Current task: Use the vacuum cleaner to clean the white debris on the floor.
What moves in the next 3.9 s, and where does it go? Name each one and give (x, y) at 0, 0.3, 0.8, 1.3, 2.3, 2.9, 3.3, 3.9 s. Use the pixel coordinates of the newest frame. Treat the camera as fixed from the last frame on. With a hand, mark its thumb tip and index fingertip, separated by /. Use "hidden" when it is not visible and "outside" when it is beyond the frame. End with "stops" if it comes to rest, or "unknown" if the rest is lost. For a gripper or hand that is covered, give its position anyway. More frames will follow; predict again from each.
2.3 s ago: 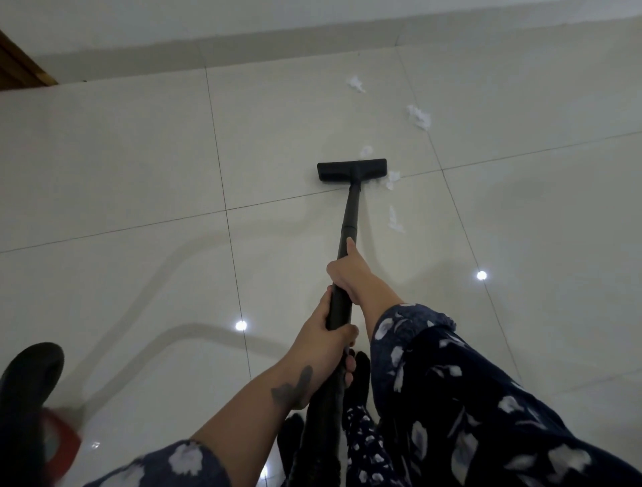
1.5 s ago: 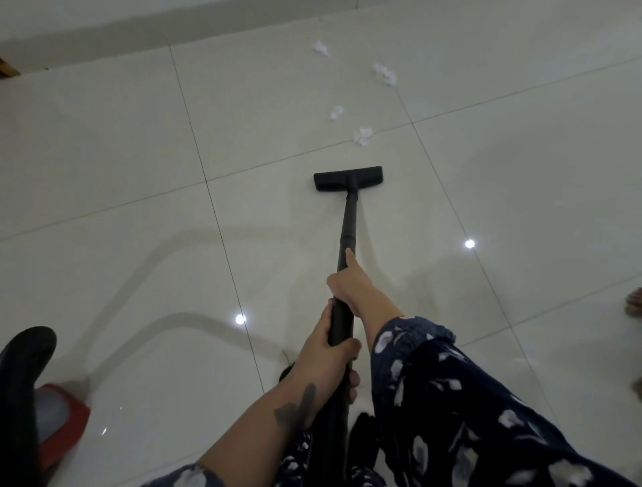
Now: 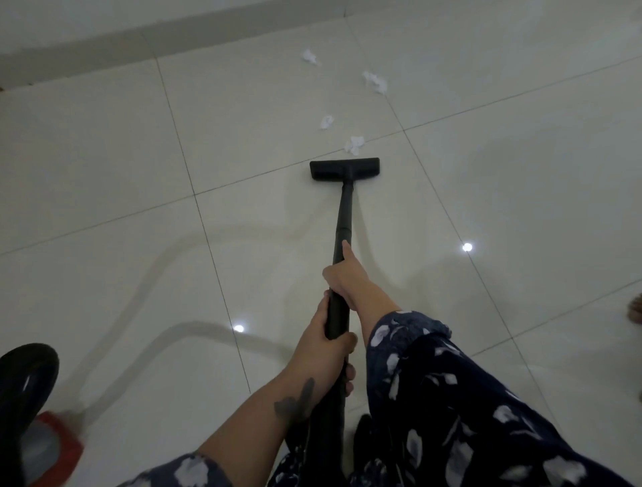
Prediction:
black vacuum wand with hose and floor nozzle: (340, 271) (347, 238) (362, 177) (334, 130) (299, 33) (325, 30) (365, 71) (410, 110)
left hand: (355, 336)/(343, 279) (364, 291)/(348, 241) (387, 219)/(374, 183) (348, 159)/(340, 127) (305, 44)/(302, 7) (329, 42)/(329, 14) (369, 84)/(372, 58) (426, 134)/(417, 107)
right hand: (330, 275)/(345, 241) (336, 245)/(349, 214) (350, 195)/(360, 167) (323, 149)/(335, 127) (294, 58)/(307, 45) (318, 55)/(333, 40) (355, 90)/(372, 77) (394, 129)/(405, 111)

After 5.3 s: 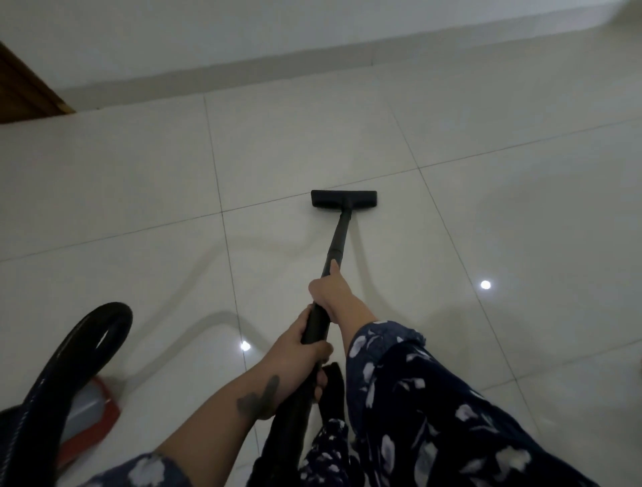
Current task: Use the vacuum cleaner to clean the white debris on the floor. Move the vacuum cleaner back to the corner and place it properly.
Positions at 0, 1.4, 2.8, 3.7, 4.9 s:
black vacuum wand with hose and floor nozzle: (326, 281) outside outside outside outside
left hand: (330, 348)/(330, 298) outside outside outside outside
right hand: (315, 291)/(330, 264) (38, 451)/(99, 413) outside outside outside

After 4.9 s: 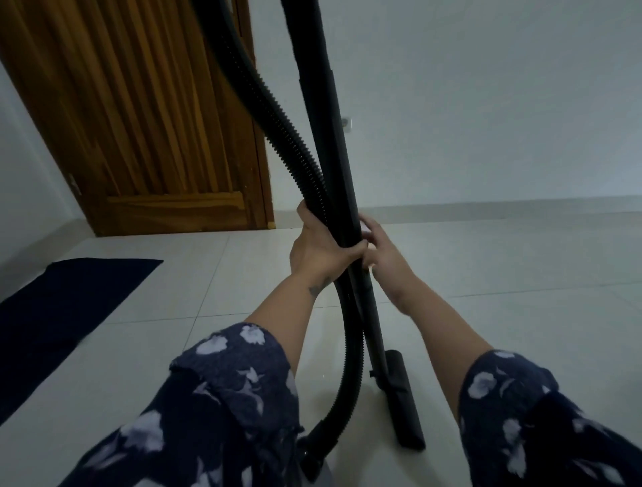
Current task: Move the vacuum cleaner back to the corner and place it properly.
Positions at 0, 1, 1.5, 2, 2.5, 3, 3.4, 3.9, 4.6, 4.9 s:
black vacuum wand with hose and floor nozzle: (346, 221) (292, 289) (209, 380) (185, 447) (173, 459) (176, 456) (173, 455) (185, 402) (122, 341) outside
red and black vacuum canister: (309, 474) (309, 474) (309, 474) (309, 474) (309, 474) (309, 474) (309, 474) outside outside outside
left hand: (366, 240)/(312, 199) (243, 362)/(223, 330) outside outside outside outside outside outside/(242, 466) outside/(127, 483) outside
right hand: (360, 258)/(346, 217) (275, 300)/(302, 250) (211, 399)/(205, 343) (181, 470)/(183, 402) (165, 480)/(172, 410) (164, 479)/(173, 402) (166, 477)/(172, 404) (172, 424)/(192, 353) (83, 353)/(135, 269) outside/(26, 159)

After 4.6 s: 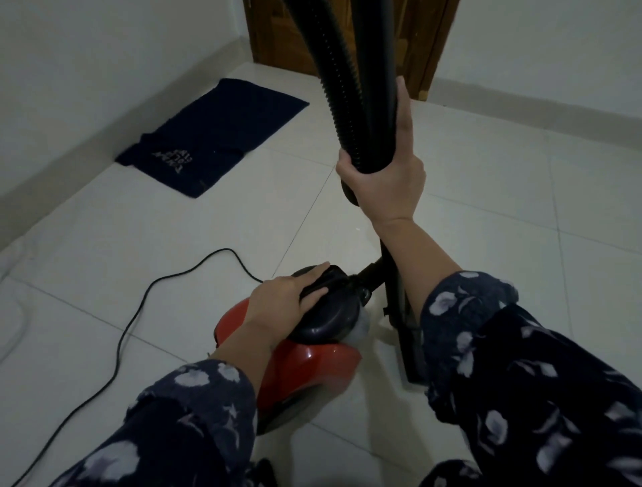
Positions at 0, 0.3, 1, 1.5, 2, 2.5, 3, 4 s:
black vacuum wand with hose and floor nozzle: (374, 151) (335, 5) outside outside outside outside outside outside
red and black vacuum canister: (291, 346) (249, 320) (161, 205) (180, 111) (180, 82) (198, 98) (202, 111) (211, 110)
left hand: (325, 286)/(329, 256) (281, 217)/(284, 190) outside outside outside outside (204, 35)/(200, 28) (205, 42)/(203, 34)
right hand: (347, 149)/(406, 85) (302, 12)/outside outside outside outside outside outside outside

